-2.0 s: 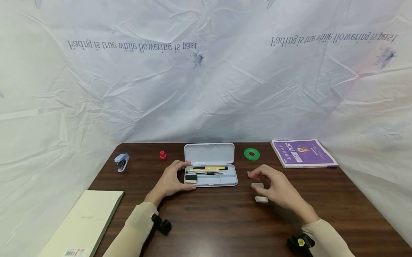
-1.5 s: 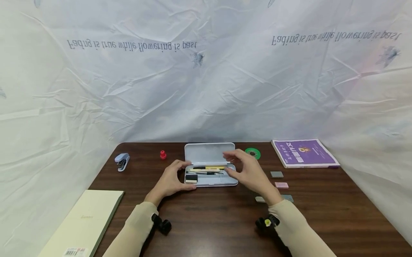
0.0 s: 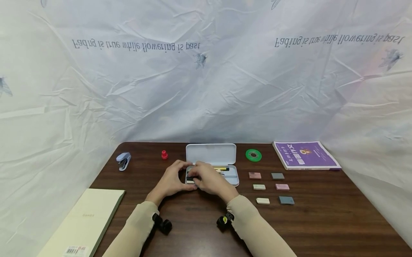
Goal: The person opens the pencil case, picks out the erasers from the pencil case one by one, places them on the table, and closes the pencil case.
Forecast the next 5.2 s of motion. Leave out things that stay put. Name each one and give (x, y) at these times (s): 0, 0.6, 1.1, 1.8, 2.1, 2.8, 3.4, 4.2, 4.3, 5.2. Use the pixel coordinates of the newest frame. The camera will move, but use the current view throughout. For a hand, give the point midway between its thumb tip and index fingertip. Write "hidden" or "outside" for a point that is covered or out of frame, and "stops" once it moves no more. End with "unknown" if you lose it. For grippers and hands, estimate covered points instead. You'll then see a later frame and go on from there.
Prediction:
black eraser: (192, 178) (203, 170) (228, 167) (258, 173) (272, 180) (293, 206) (293, 215) stops
right hand: (190, 180) (202, 171) (227, 169) (259, 176) (275, 184) (295, 211) (295, 222) (276, 175) (265, 168) (208, 154)

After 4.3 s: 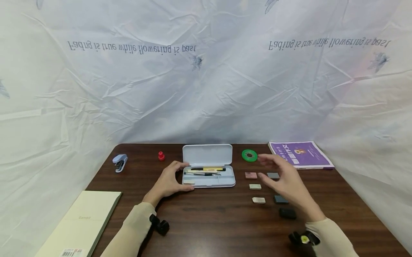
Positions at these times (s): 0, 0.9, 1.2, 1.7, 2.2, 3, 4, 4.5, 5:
white eraser: (189, 181) (189, 181) (189, 181) (189, 181) (189, 181) (208, 169) (260, 188) (265, 209) (266, 214)
right hand: (260, 167) (204, 154) (193, 159) (189, 179) (189, 183) (208, 171) (263, 192) (269, 213) (267, 219)

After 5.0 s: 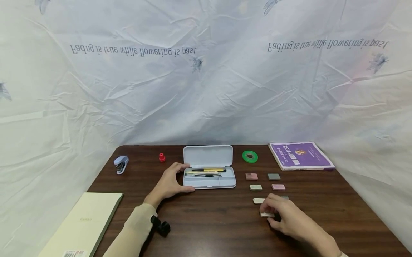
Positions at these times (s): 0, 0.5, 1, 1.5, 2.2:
right hand: (267, 220) (253, 180) (229, 163) (231, 164) (226, 177)

